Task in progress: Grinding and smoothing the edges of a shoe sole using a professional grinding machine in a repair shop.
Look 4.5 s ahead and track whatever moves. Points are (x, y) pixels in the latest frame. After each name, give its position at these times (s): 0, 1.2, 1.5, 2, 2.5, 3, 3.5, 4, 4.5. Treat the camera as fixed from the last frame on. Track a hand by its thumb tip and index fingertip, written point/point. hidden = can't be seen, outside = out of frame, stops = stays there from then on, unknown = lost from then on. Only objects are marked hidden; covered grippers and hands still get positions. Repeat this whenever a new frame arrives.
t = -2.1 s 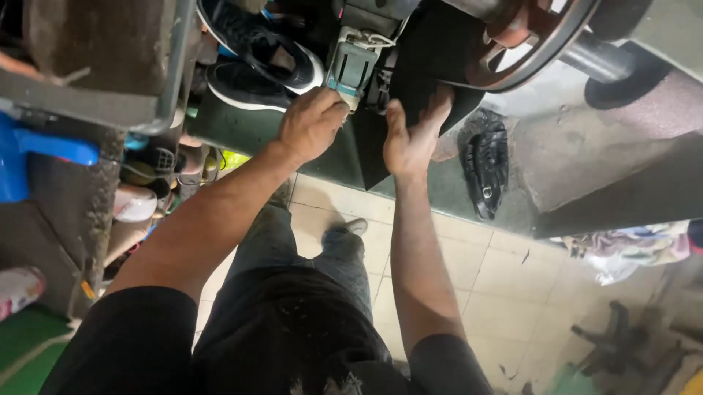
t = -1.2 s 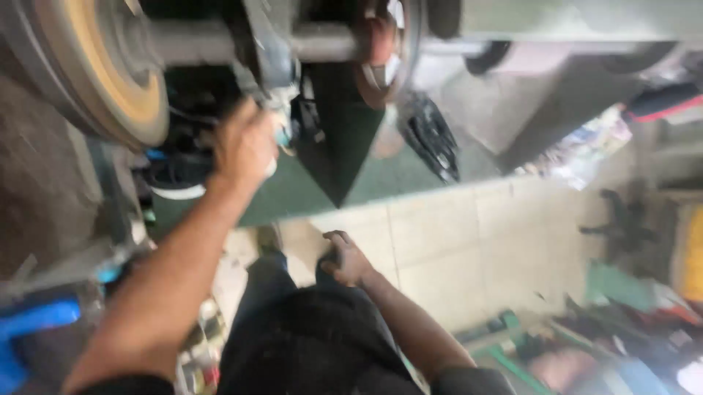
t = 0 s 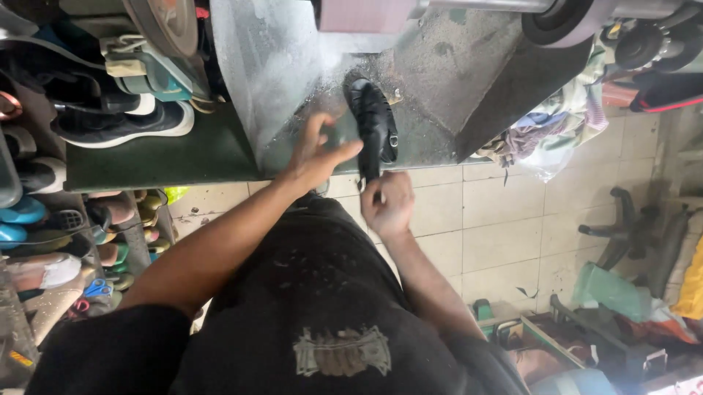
black strappy sandal: (372, 148) (490, 128) (501, 127) (505, 125) stops
left hand: (360, 150)/(334, 126) (526, 80)/(512, 64) (546, 70)/(531, 56) (545, 61)/(531, 51) (542, 55)/(530, 45) (548, 54)/(533, 45) (550, 66)/(535, 52) (542, 59)/(529, 48) (543, 60)/(530, 49)
right hand: (375, 183)/(371, 190) (528, 100)/(527, 65) (542, 90)/(536, 57) (551, 79)/(541, 51) (549, 73)/(536, 48) (551, 72)/(537, 47) (552, 86)/(541, 54) (555, 77)/(541, 48) (555, 79)/(543, 49)

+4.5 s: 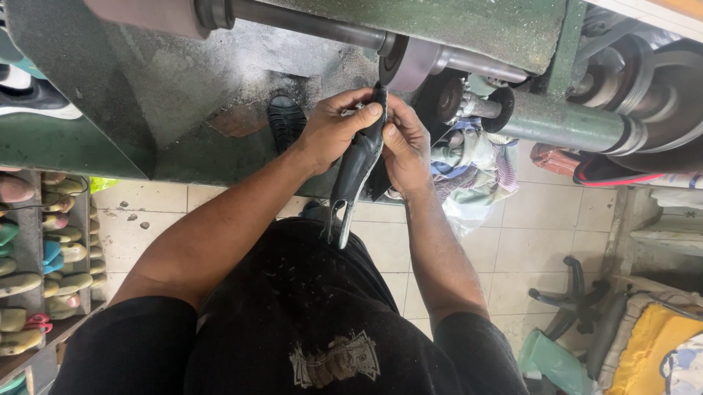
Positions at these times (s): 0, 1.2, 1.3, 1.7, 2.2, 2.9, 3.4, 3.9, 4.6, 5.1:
left hand: (382, 104)/(380, 91) (380, 102)/(378, 89) (381, 105)/(379, 90) (387, 119)/(385, 98) (381, 104)/(379, 89) (382, 119)/(381, 98) (380, 111)/(378, 92) (380, 115)/(379, 96) (377, 102)/(376, 89) (371, 133)/(341, 104)
right hand: (390, 124)/(386, 93) (390, 122)/(385, 92) (390, 124)/(387, 92) (393, 137)/(392, 102) (390, 119)/(385, 91) (389, 138)/(387, 103) (387, 129)/(384, 94) (389, 135)/(387, 99) (386, 121)/(384, 91) (362, 154)/(378, 121)

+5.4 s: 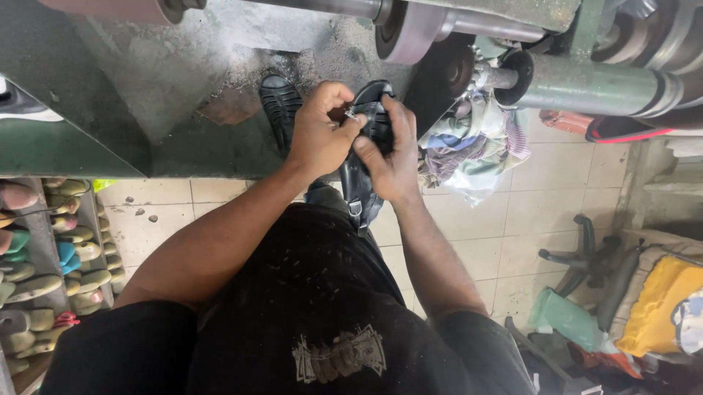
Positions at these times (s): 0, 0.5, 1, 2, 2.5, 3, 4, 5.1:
black strappy sandal: (365, 154) (381, 161) (379, 152) (395, 147) stops
left hand: (361, 117)/(349, 97) (375, 144)/(384, 122) (379, 137)/(375, 109) (386, 94)/(382, 69) (388, 96)/(385, 70) (391, 118)/(391, 85) (390, 93)/(386, 69) (391, 97)/(389, 68)
right hand: (360, 140)/(389, 98) (390, 170)/(377, 106) (381, 161)/(379, 90) (386, 115)/(387, 74) (385, 118)/(387, 74) (386, 144)/(392, 88) (388, 117)/(387, 76) (390, 122)/(390, 74)

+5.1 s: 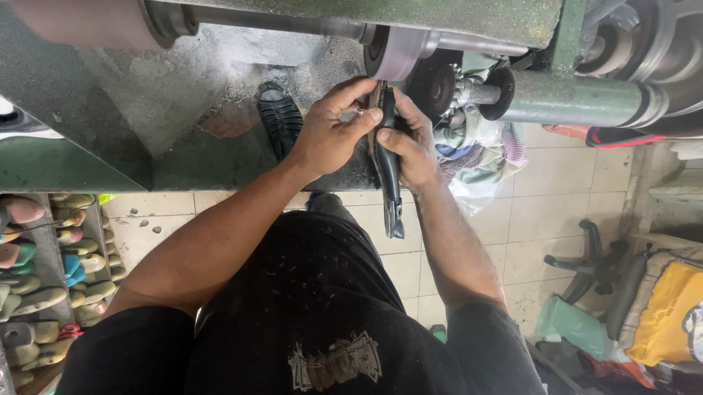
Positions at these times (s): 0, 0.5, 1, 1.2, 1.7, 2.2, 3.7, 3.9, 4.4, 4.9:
left hand: (379, 110)/(376, 82) (377, 120)/(375, 89) (376, 130)/(374, 93) (376, 123)/(373, 88) (378, 121)/(374, 87) (377, 130)/(376, 91) (385, 169)/(386, 135) (380, 172)/(383, 146) (372, 146)/(373, 117) (373, 116)/(376, 88)
right hand: (379, 135)/(378, 87) (375, 143)/(375, 93) (369, 153)/(374, 96) (371, 145)/(375, 89) (374, 145)/(378, 90) (377, 150)/(382, 95) (400, 191)/(393, 122) (401, 193)/(385, 128) (376, 171)/(382, 108) (377, 150)/(380, 96)

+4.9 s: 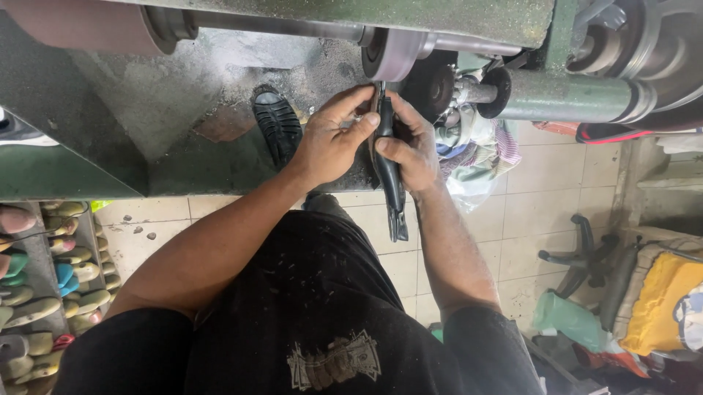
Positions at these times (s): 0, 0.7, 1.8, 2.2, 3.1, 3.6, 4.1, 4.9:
black strappy sandal: (388, 161) (394, 158) (389, 155) (383, 158) (386, 214) outside outside outside
left hand: (374, 113)/(376, 85) (382, 101)/(379, 82) (380, 101)/(374, 79) (379, 114)/(376, 84) (378, 199)/(386, 179) (424, 382)/(431, 366) outside outside
right hand: (378, 146)/(380, 93) (380, 129)/(382, 85) (380, 129)/(380, 83) (376, 145)/(379, 91) (350, 239)/(398, 210) outside outside outside

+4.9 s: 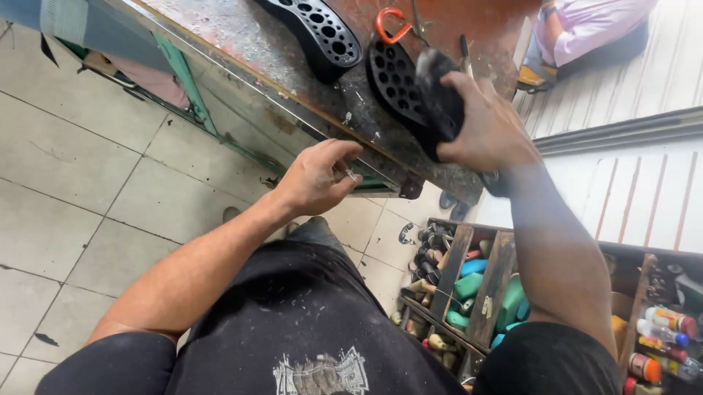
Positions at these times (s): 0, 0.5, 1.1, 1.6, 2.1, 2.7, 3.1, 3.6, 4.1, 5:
black strappy sandal: (448, 108) (384, 224) outside outside outside outside outside outside outside outside
black rubber sole with round holes: (400, 92) (325, 193) outside outside outside outside outside outside outside outside
left hand: (359, 179)/(359, 148) (325, 208)/(318, 140) outside outside outside outside outside outside outside outside
right hand: (438, 155)/(442, 82) (375, 273)/(377, 205) outside outside outside outside outside outside outside outside

